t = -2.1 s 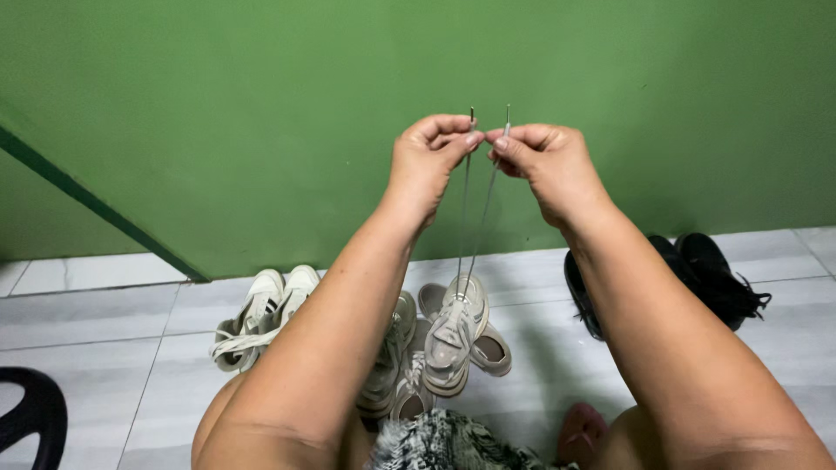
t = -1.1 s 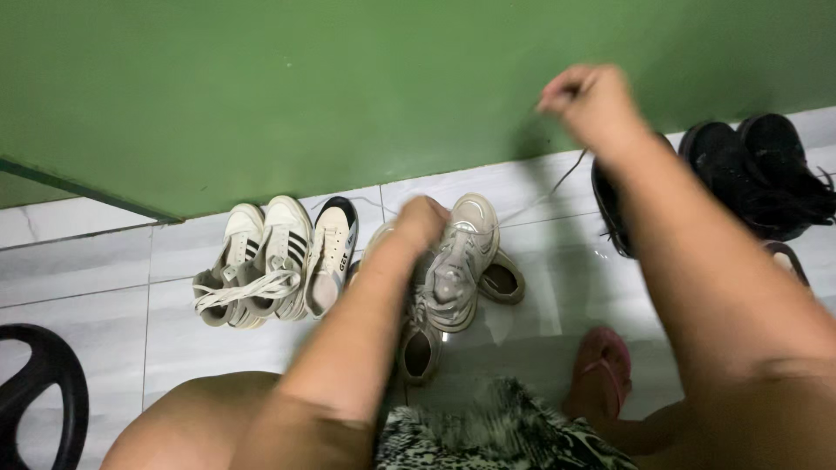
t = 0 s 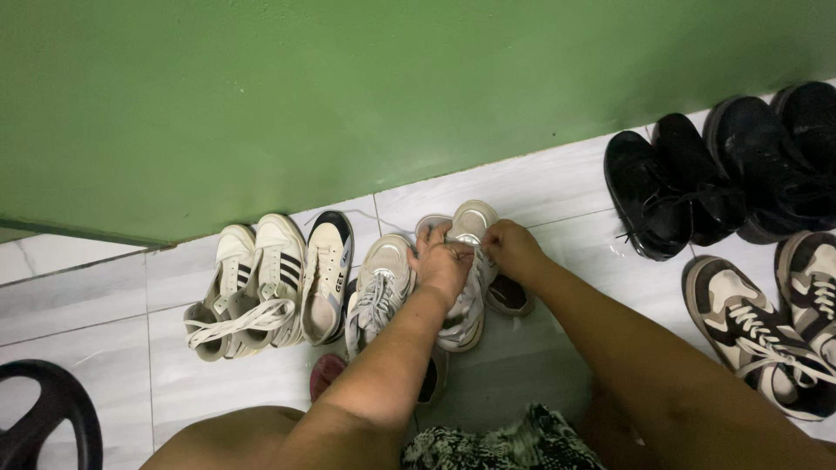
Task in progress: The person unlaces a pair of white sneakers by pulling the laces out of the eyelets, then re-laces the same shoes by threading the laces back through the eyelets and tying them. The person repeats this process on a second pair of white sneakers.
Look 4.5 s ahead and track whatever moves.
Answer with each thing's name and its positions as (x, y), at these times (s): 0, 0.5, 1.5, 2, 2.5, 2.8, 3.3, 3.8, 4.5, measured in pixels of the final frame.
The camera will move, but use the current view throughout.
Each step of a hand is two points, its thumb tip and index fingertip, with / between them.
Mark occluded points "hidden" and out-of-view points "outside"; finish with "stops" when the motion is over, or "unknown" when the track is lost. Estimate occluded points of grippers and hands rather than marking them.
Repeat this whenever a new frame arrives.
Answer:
beige-white sneaker: (470, 270) (471, 272) (481, 273) (483, 267) (455, 290) (455, 290) (462, 275) stops
grey shoelace: (473, 242) (474, 243) (430, 223) (500, 266) (484, 274) (545, 211) (467, 248) (465, 226) (491, 224)
left hand: (472, 262)/(476, 256) (471, 259)/(474, 255) (311, 164)/(310, 167) (293, 185)/(295, 190) (624, 347)/(653, 282) (496, 230)/(503, 213) (442, 254)/(438, 246) (428, 152)/(430, 171) (441, 212)/(429, 192)
right hand: (486, 248)/(487, 245) (486, 251)/(485, 249) (492, 274)/(498, 265) (489, 275)/(495, 262) (491, 275)/(488, 268) (570, 184)/(558, 175) (487, 261)/(482, 256) (458, 185)/(443, 178) (516, 99)/(515, 88)

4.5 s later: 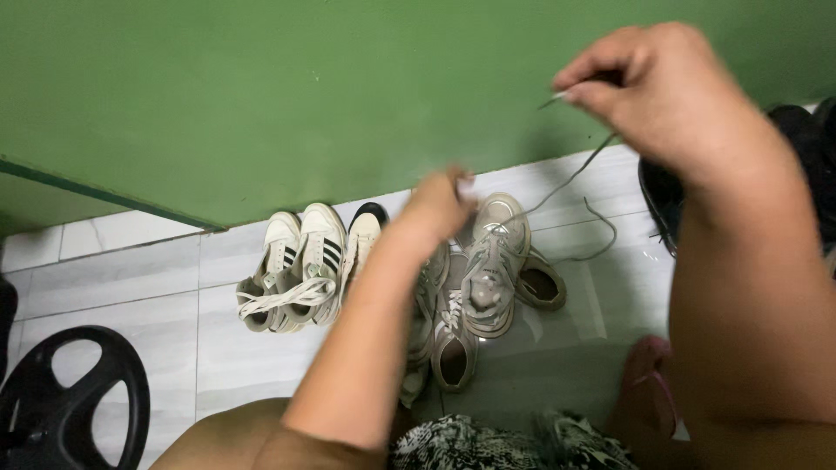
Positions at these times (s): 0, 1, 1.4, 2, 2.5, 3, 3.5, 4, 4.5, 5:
grey shoelace: (536, 209) (486, 236) (485, 240) (485, 243) (482, 238) (479, 240) (477, 238) (481, 251) (486, 236) (486, 236)
left hand: (485, 201)/(473, 182) (482, 255)/(477, 236) (477, 249)/(481, 237) (475, 249)/(482, 237) (478, 252)/(480, 244) (472, 243)/(476, 236) (474, 241)/(478, 236) (473, 243)/(470, 242) (479, 259)/(478, 264) (478, 257)/(473, 259)
right hand: (567, 91)/(566, 80) (469, 215)/(477, 213) (480, 231)/(476, 229) (480, 233)/(478, 228) (482, 229)/(483, 224) (479, 228)/(480, 226) (486, 241)/(494, 235) (498, 437)/(505, 426) (498, 263)/(514, 257) (487, 287)/(506, 258)

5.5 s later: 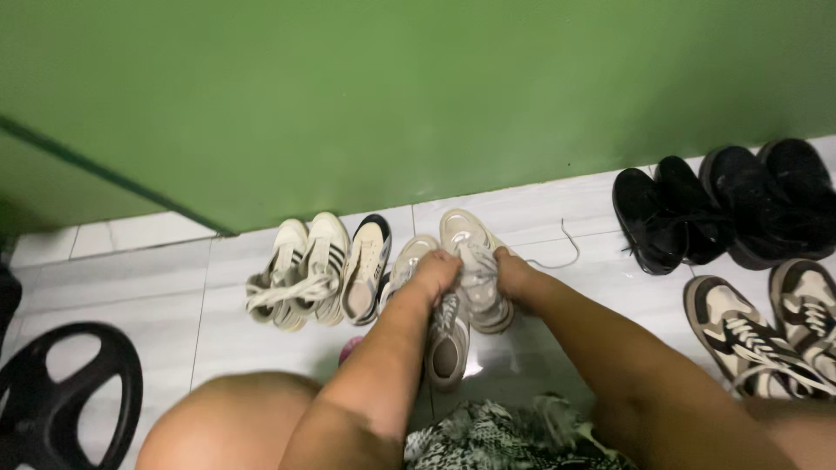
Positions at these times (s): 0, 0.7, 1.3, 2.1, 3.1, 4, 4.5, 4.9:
beige-white sneaker: (475, 264) (479, 295) (463, 271) (469, 274) stops
grey shoelace: (473, 251) (469, 250) (471, 227) (493, 238) (492, 254) (475, 260) (472, 264) (482, 258)
left hand: (460, 262)/(457, 266) (491, 184)/(506, 178) (436, 261)/(427, 256) (449, 277)/(446, 262) (450, 278)/(450, 266) (463, 280)/(450, 269) (459, 277)/(447, 268) (452, 277)/(443, 269)
right hand: (496, 277)/(493, 258) (484, 252)/(478, 230) (522, 162)/(513, 162) (610, 143)/(607, 144) (497, 265)/(499, 271) (486, 269)/(488, 273) (482, 262)/(484, 259) (512, 251)/(518, 259)

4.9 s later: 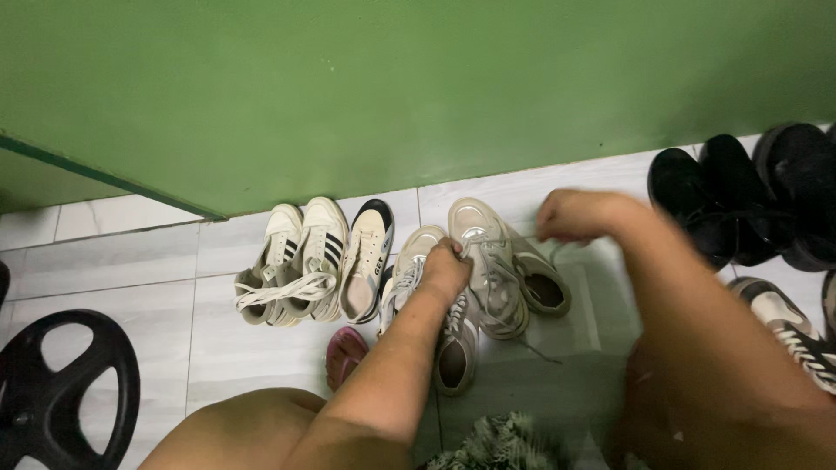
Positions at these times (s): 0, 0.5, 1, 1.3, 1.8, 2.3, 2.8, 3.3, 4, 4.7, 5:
grey shoelace: (503, 240) (543, 208) (518, 229) (493, 247) (501, 241) (480, 236) (489, 238) (488, 238) (489, 243) stops
left hand: (468, 260)/(458, 251) (505, 210)/(498, 193) (582, 117)/(583, 102) (536, 134)/(531, 133) (491, 232)/(485, 236) (385, 177)/(385, 177) (493, 239)/(484, 243) (457, 183)/(452, 173) (487, 256)/(485, 250) (489, 254)/(486, 249) (474, 240)/(471, 242)
right hand: (540, 235)/(547, 244) (696, 136)/(699, 133) (616, 102)/(620, 85) (491, 249)/(502, 228) (505, 247)/(500, 242) (505, 248)/(496, 245) (500, 243)/(497, 236) (538, 218)/(537, 222) (496, 244)/(499, 248) (492, 247)/(497, 246) (494, 274)/(498, 245)

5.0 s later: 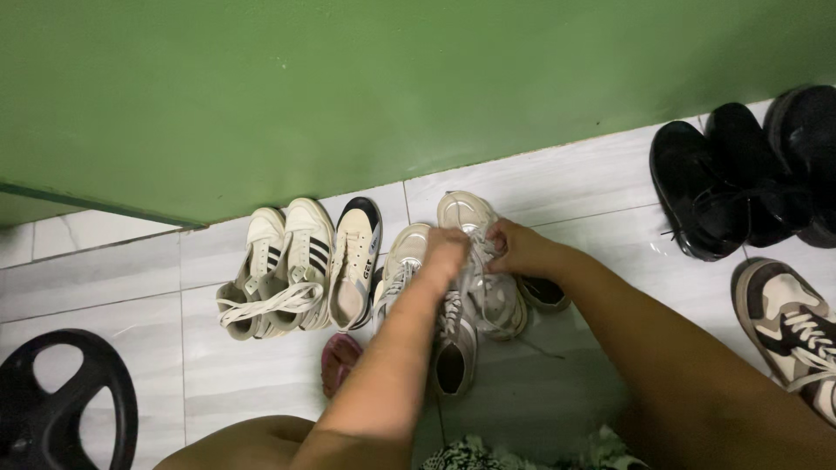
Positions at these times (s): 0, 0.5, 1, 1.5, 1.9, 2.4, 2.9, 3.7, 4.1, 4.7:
grey shoelace: (478, 242) (454, 214) (478, 246) (471, 246) (467, 230) (496, 225) (476, 244) (472, 253) (462, 258) (459, 242)
left hand: (463, 237)/(460, 238) (361, 114)/(372, 113) (477, 259)/(453, 247) (467, 276)/(458, 261) (469, 279)/(458, 262) (475, 280)/(466, 258) (471, 287)/(467, 259) (466, 286)/(467, 256) (464, 277)/(461, 255) (455, 258)/(456, 253)
right hand: (486, 271)/(489, 239) (484, 270)/(489, 237) (498, 259)/(488, 256) (475, 278)/(476, 278) (462, 139)/(449, 154) (638, 18)/(617, 15) (482, 235)/(467, 223) (458, 234)/(442, 232) (454, 244)/(444, 236) (464, 259)/(467, 249)

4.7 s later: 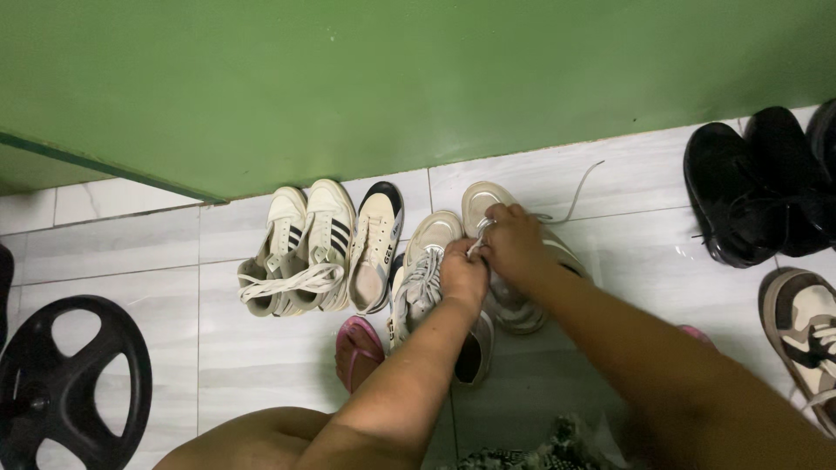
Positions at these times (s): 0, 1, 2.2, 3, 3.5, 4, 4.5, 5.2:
grey shoelace: (481, 235) (511, 229) (511, 239) (522, 226) (508, 235) (505, 234) (501, 235) (504, 246)
left hand: (477, 251)/(477, 245) (474, 264)/(473, 245) (477, 265)/(474, 250) (508, 250)/(499, 246) (505, 255)/(497, 245) (497, 251)/(498, 242) (490, 227)/(491, 232) (618, 387)/(616, 380)
right hand: (485, 253)/(489, 243) (527, 228)/(519, 219) (537, 246)/(540, 255) (750, 131)/(730, 132) (516, 238)/(520, 238) (509, 244)/(515, 246) (504, 258)/(519, 241) (522, 233)/(521, 218)

